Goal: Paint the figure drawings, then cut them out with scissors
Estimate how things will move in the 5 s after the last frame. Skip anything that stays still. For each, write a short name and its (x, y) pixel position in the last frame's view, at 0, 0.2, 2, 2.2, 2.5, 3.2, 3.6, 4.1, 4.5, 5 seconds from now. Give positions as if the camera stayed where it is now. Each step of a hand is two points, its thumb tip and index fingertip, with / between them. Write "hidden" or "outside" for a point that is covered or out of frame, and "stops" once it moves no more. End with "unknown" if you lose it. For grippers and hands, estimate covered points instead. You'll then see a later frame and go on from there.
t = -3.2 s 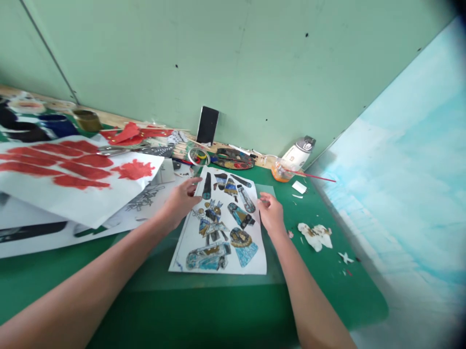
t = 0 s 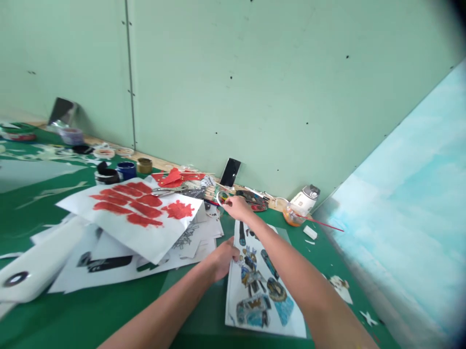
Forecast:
sheet with painted figure drawings: (260, 281) (255, 281) hidden (259, 271) (254, 261) (251, 258) (248, 249) (237, 226) (232, 219) (233, 221)
red and yellow handled scissors: (218, 203) (218, 203) (230, 198) (243, 202) (289, 201) (297, 233) (301, 238) (293, 253) (285, 256) (302, 260)
white tape roll: (221, 199) (221, 197) (199, 181) stops
right hand: (223, 205)/(224, 203) (218, 205)/(220, 200) (234, 199)/(236, 195) (247, 200)/(249, 199) (283, 215)/(282, 216) (296, 249)/(292, 230) (292, 259)/(292, 225) (288, 248)/(283, 232) (279, 268)/(275, 240) (294, 258)/(293, 240)

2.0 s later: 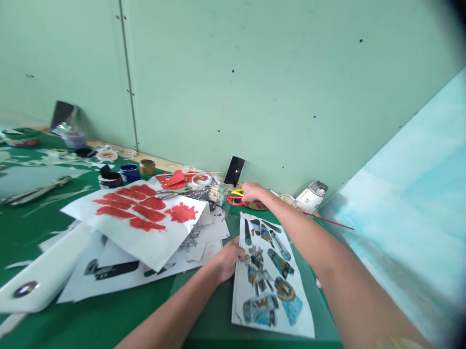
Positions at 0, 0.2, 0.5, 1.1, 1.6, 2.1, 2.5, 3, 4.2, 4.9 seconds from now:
sheet with painted figure drawings: hidden (267, 273) (262, 263) (258, 259) (255, 251) (243, 228) (238, 220) (239, 222) (234, 221) (239, 226)
red and yellow handled scissors: (234, 197) (249, 202) (299, 203) (313, 239) (318, 245) (310, 260) (303, 264) (323, 270) (290, 307) (305, 251)
right hand: (239, 198)/(240, 194) (252, 199)/(254, 198) (291, 216)/(289, 216) (306, 252)/(301, 231) (302, 263)/(301, 226) (298, 250)/(291, 234) (289, 273)/(284, 243) (305, 262)/(303, 243) (284, 310)/(255, 306) (296, 237)/(292, 231)

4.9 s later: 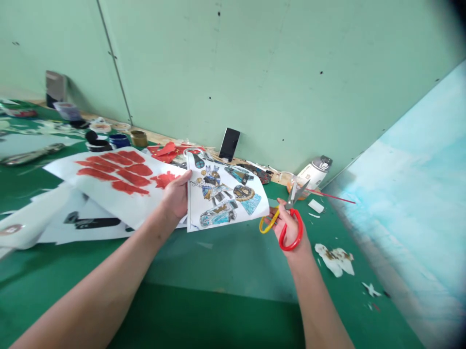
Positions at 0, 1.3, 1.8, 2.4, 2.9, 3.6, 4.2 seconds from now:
sheet with painted figure drawings: (222, 194) (225, 200) (246, 196) (230, 195) (230, 195) (220, 190) (208, 179)
red and yellow handled scissors: (285, 216) (285, 221) (298, 224) (268, 232) (270, 231) (267, 231) (249, 239)
left hand: (193, 174)/(206, 169) (193, 171)/(215, 174) (236, 226)/(247, 203) (232, 201)/(237, 190) (234, 202)/(236, 188) (224, 190)/(228, 180) (214, 179)/(223, 176)
right hand: (279, 204)/(279, 201) (267, 216)/(278, 199) (281, 210)/(297, 198) (250, 221)/(260, 203) (251, 220)/(259, 201) (252, 217)/(254, 207) (236, 237)/(233, 229)

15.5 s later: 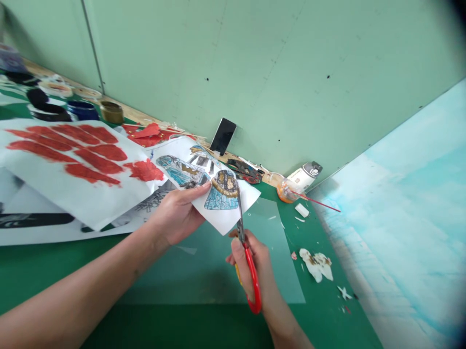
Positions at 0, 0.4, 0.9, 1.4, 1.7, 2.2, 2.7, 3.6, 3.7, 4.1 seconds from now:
right hand: (232, 238)/(228, 241) (233, 237)/(228, 242) (230, 239)/(227, 243) (234, 238)/(228, 243) (235, 239)/(230, 249) (236, 239)/(235, 253) (235, 239)/(232, 252) (233, 241)/(223, 240) stops

